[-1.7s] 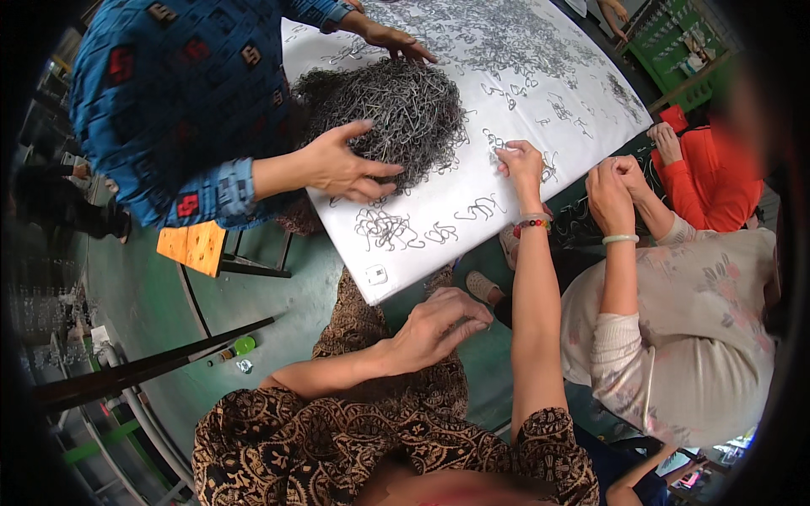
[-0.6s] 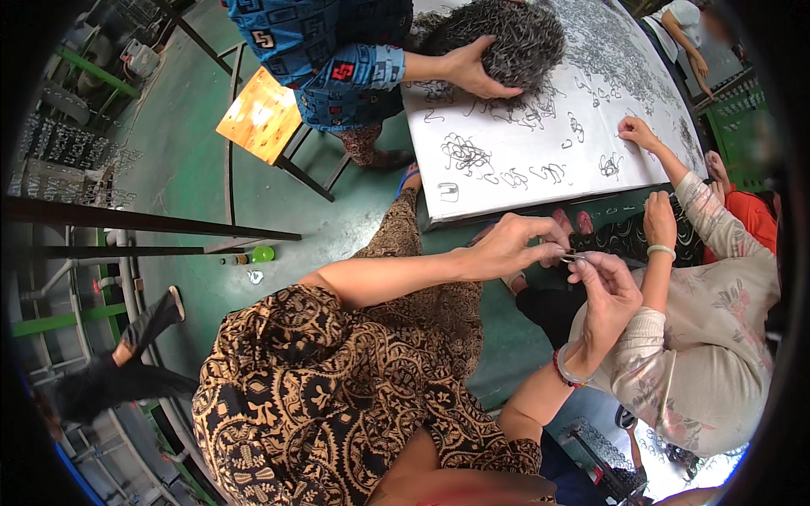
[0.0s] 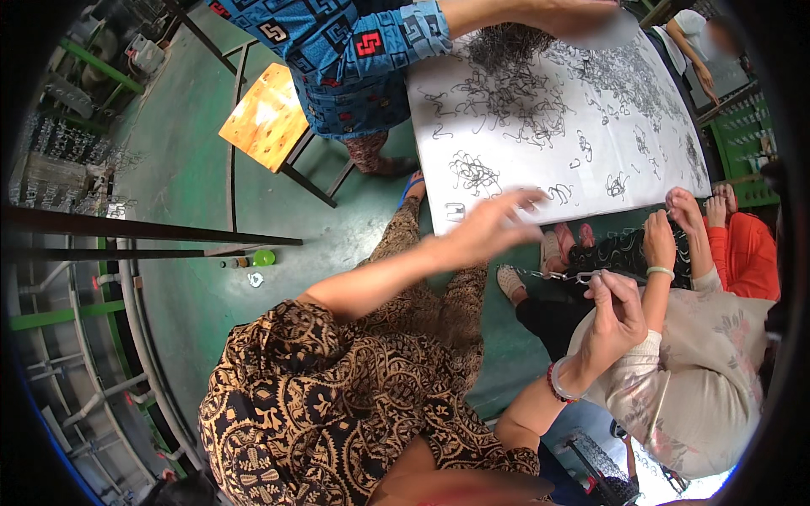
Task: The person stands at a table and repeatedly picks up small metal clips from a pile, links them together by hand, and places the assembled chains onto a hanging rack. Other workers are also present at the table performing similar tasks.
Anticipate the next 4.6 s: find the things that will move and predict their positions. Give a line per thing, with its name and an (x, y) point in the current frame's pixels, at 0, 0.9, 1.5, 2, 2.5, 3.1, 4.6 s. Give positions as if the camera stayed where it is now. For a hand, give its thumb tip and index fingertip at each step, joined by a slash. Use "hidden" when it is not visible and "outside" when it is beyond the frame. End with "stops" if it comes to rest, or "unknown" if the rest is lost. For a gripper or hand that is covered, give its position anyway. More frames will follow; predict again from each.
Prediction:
long chain of linked metal clips: (554, 275) (548, 271) (569, 271) hidden hidden (570, 271) (576, 259)
left hand: (536, 224)/(541, 208) (504, 148)/(502, 147) (569, 269)/(570, 261) (552, 273)/(555, 266) (551, 273)/(555, 267) (558, 271)/(563, 262) (584, 233)/(586, 227)
right hand: (594, 279)/(601, 275) (581, 270)/(587, 260) (573, 274)/(579, 268) (576, 211)/(577, 196) (584, 178)/(582, 169) (571, 280)/(596, 262) (594, 249)/(622, 239)

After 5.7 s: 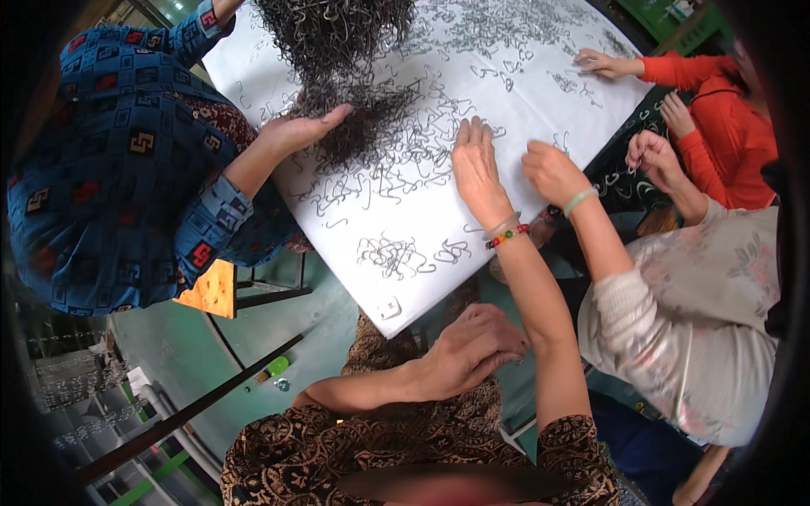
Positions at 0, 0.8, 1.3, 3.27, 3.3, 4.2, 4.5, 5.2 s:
long chain of linked metal clips: hidden hidden (524, 334) (489, 352) (488, 352) (470, 352) (432, 380) (473, 320)
left hand: (516, 360)/(518, 352) (513, 357)/(514, 349) (508, 342)/(510, 330) (359, 205)/(361, 192) (348, 197)/(349, 186) (488, 181)/(493, 175) (480, 194)/(479, 181) (419, 225)/(419, 215)
right hand: (470, 150)/(469, 117) (514, 225)/(513, 216) (546, 320)/(548, 307) (537, 352)/(538, 343) (535, 353)/(536, 343) (493, 349)/(499, 344) (473, 382)/(480, 383) (514, 305)/(516, 293)

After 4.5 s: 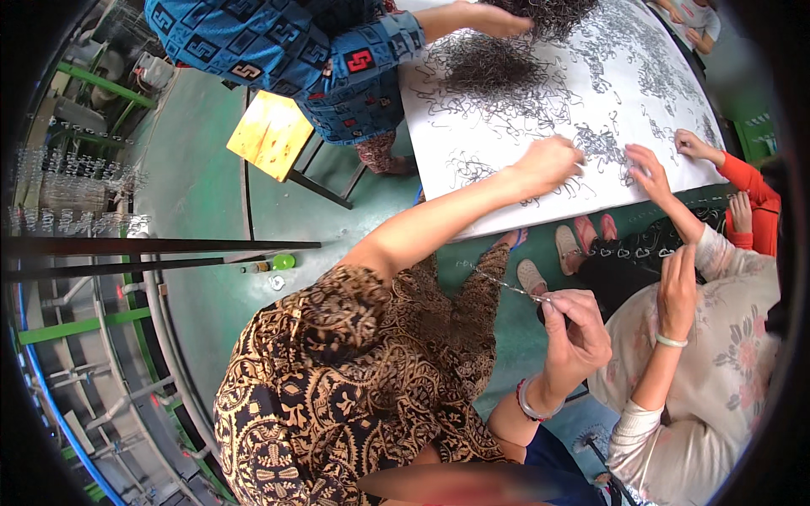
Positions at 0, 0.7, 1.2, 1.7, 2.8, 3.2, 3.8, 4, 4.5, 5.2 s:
long chain of linked metal clips: (506, 285) (542, 261) (566, 268) (602, 353) outside hidden hidden hidden hidden hidden
left hand: (571, 174)/(574, 165) (526, 165)/(526, 159) (601, 243)/(603, 235) (643, 303)/(642, 303) (564, 345)/(580, 348) (525, 256)/(529, 255) (513, 228)/(518, 228) (513, 227)/(518, 227) (517, 227)/(521, 226) (489, 196)/(487, 191)
right hand: (542, 302)/(555, 299) (583, 260)/(588, 248) (602, 258)/(608, 247) (630, 332)/(653, 325) unknown

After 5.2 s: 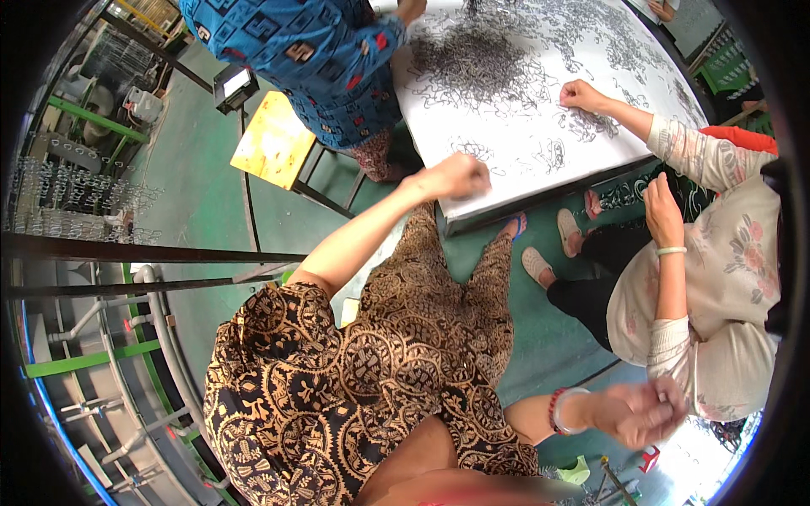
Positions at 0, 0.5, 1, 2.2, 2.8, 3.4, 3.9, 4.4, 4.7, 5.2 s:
short chain of linked metal clips: hidden hidden hidden hidden hidden (539, 193) (529, 210) hidden hidden hidden
left hand: (483, 190)/(481, 186) (454, 112)/(451, 110) (432, 88)/(429, 84) (474, 107)/(478, 102) (455, 102)/(456, 105) (535, 185)/(529, 182) (517, 194)/(525, 192) (521, 217)/(525, 213) stops
right hand: (666, 415)/(686, 413) (618, 357)/(627, 345) (609, 333)/(613, 322) (584, 243)/(584, 231) (573, 150)/(576, 140) (541, 201)/(552, 201) (546, 220)/(558, 203) (566, 139)/(569, 139) (570, 136)/(569, 129) (570, 125)/(565, 119)

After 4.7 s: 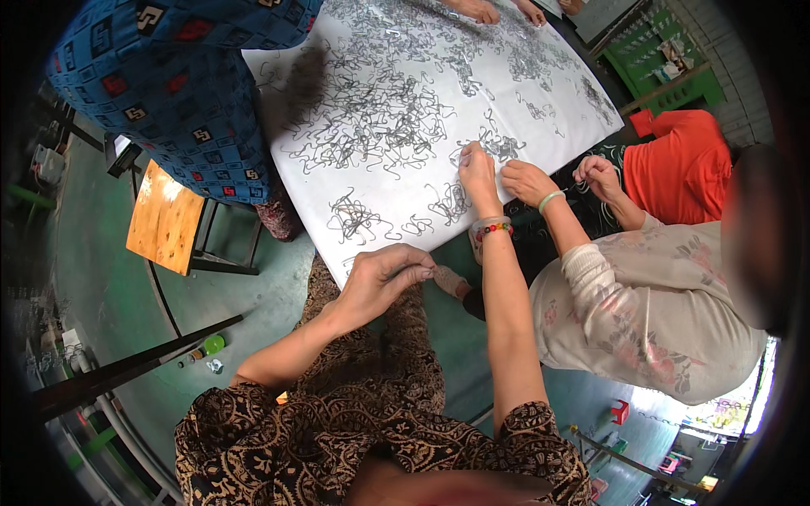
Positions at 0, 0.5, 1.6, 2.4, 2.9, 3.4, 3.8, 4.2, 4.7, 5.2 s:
short chain of linked metal clips: hidden hidden hidden hidden hidden (478, 291) (491, 278) (492, 293) (479, 319) (476, 301)
left hand: (426, 271)/(429, 265) (427, 272)/(431, 263) (427, 325)/(429, 316) (421, 309)/(425, 299) (432, 299)/(435, 287) (459, 296)/(463, 286) (444, 214)/(451, 204) (445, 153)/(445, 151) (440, 154)/(445, 152) (407, 193)/(409, 191)
right hand: (465, 160)/(464, 152) (465, 149)/(459, 144) (366, 197)/(364, 189) (466, 159)/(472, 155) (479, 221)/(483, 208) (483, 295)/(499, 282) (489, 286)/(504, 280) (492, 303)/(512, 289) (479, 327)/(522, 303) (477, 310)/(519, 284)

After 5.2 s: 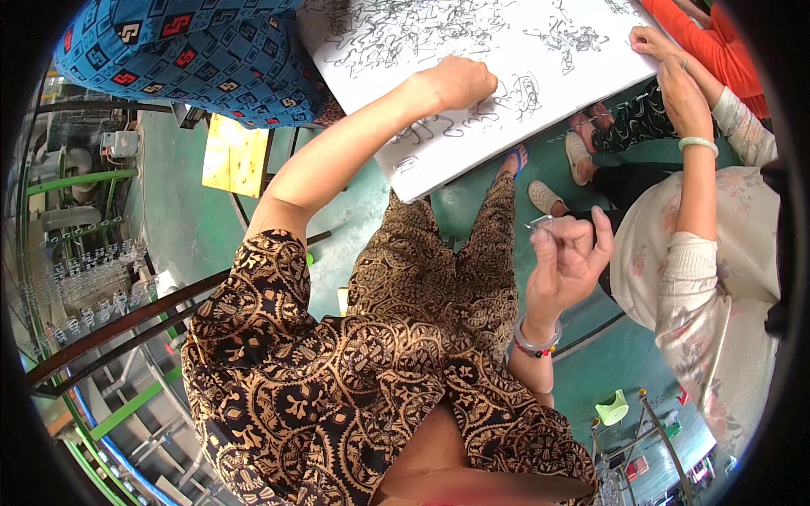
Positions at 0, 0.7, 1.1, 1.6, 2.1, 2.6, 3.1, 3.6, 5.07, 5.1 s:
short chain of linked metal clips: (540, 221) (528, 232) (519, 231) (543, 199) hidden hidden hidden (566, 204) hidden hidden
left hand: (472, 93)/(475, 92) (429, 95)/(426, 90) (411, 59)/(414, 55) (530, 182)/(532, 173) (542, 180)/(545, 176) (537, 199)/(541, 191) (534, 217)/(537, 205) (544, 209)/(549, 199) (538, 196)/(541, 186) (537, 199)/(541, 189)
right hand: (541, 233)/(596, 207) (536, 243)/(589, 223) (525, 238)/(571, 222) (556, 211)/(599, 191) (559, 192)/(583, 169) (581, 74)/(574, 50) (582, 90)/(580, 86) (571, 212)/(597, 196) (568, 193)/(577, 174) (578, 181)/(583, 161)

